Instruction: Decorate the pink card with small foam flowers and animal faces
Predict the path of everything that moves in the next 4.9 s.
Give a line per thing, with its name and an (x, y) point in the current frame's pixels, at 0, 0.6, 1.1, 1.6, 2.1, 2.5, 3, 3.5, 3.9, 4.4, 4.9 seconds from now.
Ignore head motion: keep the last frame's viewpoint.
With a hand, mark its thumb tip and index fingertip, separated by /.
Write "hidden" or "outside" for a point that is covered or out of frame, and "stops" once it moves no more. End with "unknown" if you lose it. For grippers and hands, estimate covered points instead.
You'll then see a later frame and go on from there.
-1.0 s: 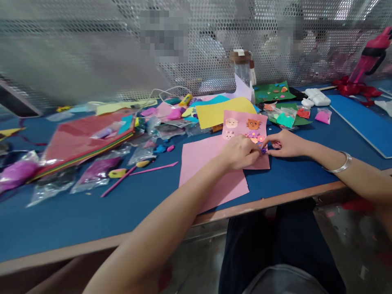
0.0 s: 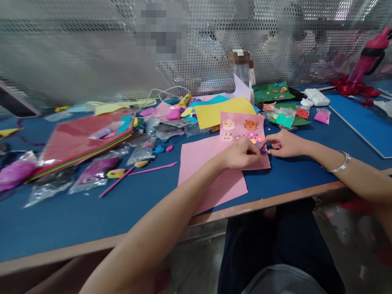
left hand: (254, 157)/(261, 164) (264, 144)/(264, 142) (265, 144)/(268, 133) (267, 145)/(268, 140) (267, 138)/(266, 141) (250, 127)/(252, 123) (262, 139)/(253, 141) (262, 141)/(258, 141) (261, 141)/(258, 141) (261, 142)/(259, 143) (261, 141)/(261, 142)
right hand: (270, 152)/(262, 150) (268, 140)/(263, 141) (261, 145)/(263, 147) (263, 143)/(273, 150) (264, 138)/(267, 142) (272, 123)/(275, 129) (268, 135)/(266, 135) (268, 135)/(266, 134) (266, 136)/(273, 139) (268, 130)/(265, 133) (266, 138)/(271, 140)

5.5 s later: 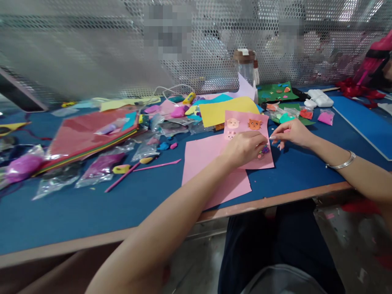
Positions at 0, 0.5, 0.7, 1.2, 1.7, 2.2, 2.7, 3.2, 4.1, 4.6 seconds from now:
left hand: (266, 144)/(266, 144) (268, 146)/(264, 146) (264, 151)/(269, 149) (266, 155)/(266, 154) (256, 160)/(258, 155) (262, 179)/(264, 166) (263, 183)/(265, 167) (263, 158)/(262, 151) (259, 152)/(259, 151) (262, 154)/(258, 149)
right hand: (271, 139)/(272, 139) (270, 140)/(271, 139) (271, 138)/(272, 138) (270, 140)/(271, 141) (268, 146)/(267, 147) (268, 146)/(266, 148) (268, 147)/(263, 145) (259, 150)/(264, 153) (259, 140)/(246, 135) (257, 147)/(252, 140)

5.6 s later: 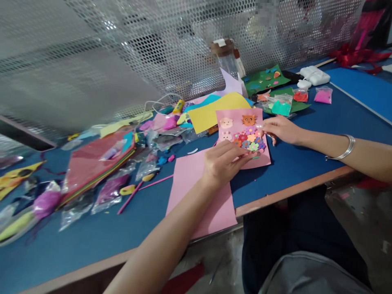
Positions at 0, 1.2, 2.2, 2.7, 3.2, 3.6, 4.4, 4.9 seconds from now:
pink card with flowers and animal faces: (243, 138) (239, 138) (224, 130) (223, 129) stops
left hand: (254, 155)/(248, 157) (238, 153)/(244, 148) (232, 146)/(233, 145) (229, 144)/(234, 139) (227, 143)/(234, 138) (235, 137)/(239, 130) (244, 144)/(242, 140) (241, 149)/(242, 147)
right hand: (259, 128)/(261, 139) (256, 185)/(246, 151) (250, 151)/(237, 143) (252, 147)/(241, 144) (249, 138)/(243, 136) (246, 132)/(246, 136) (240, 143)/(251, 150) (254, 143)/(241, 141)

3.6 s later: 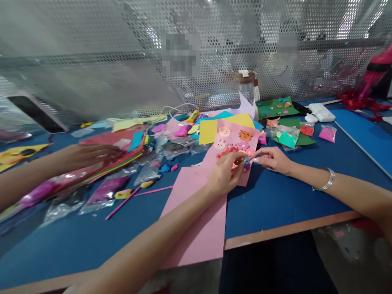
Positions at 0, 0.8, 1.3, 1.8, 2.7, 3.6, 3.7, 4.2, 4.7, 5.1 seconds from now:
left hand: (241, 162)/(246, 156) (248, 171)/(247, 166) (244, 173)/(245, 172) (244, 175)/(249, 172) (247, 190)/(245, 182) (247, 172)/(249, 171) (247, 172)/(248, 172) (232, 162)/(239, 157) (250, 175)/(250, 166) (247, 174)/(248, 171)
right hand: (252, 160)/(251, 161) (245, 169)/(253, 176) (257, 169)/(245, 164) (256, 169)/(248, 167) (256, 170)/(246, 166) (245, 169)/(239, 155) (243, 170)/(238, 161) (251, 158)/(251, 160) (243, 171)/(250, 177) (244, 173)/(250, 181)

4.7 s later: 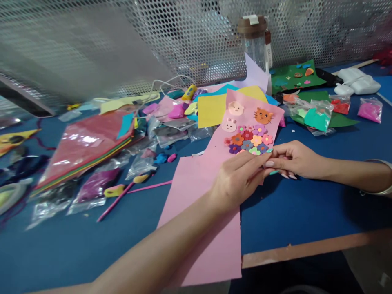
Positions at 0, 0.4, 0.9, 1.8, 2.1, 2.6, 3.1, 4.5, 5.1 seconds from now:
left hand: (272, 170)/(272, 158) (268, 169)/(270, 166) (258, 159)/(261, 159) (249, 154)/(254, 153) (247, 154)/(253, 150) (249, 157)/(254, 152) (250, 158)/(256, 154) (257, 169)/(259, 167) (267, 186)/(272, 178)
right hand: (263, 165)/(270, 171) (264, 168)/(272, 178) (267, 155)/(270, 161) (268, 155)/(275, 165) (267, 156)/(270, 167) (267, 158)/(267, 167) (267, 159)/(268, 168) (266, 160)/(270, 169) (271, 154)/(273, 164)

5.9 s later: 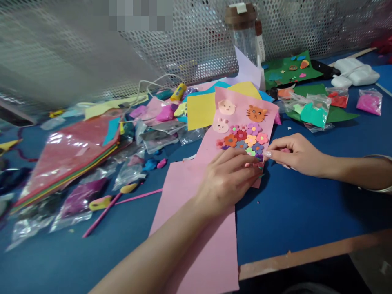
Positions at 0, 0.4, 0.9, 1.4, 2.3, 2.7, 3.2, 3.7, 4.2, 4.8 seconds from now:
small lump of pink clay: (285, 151) (285, 151) (285, 151) (281, 151) (275, 152) (275, 149) (276, 146) (269, 159) (274, 154) (277, 152)
left hand: (259, 172)/(261, 173) (263, 177)/(266, 173) (265, 187)/(263, 177) (260, 174)/(266, 171) (248, 156)/(251, 154) (248, 159)/(247, 160) (245, 159)/(251, 154) (265, 171)/(265, 167) (262, 167)/(259, 174) (257, 168)/(251, 169)
right hand: (268, 154)/(271, 164) (269, 154)/(269, 164) (267, 155)/(269, 165) (267, 149)/(269, 162) (273, 154)/(260, 152) (267, 152)/(263, 157) (273, 153)/(260, 141) (262, 163)/(249, 145) (261, 158)/(266, 164) (263, 157)/(267, 164)

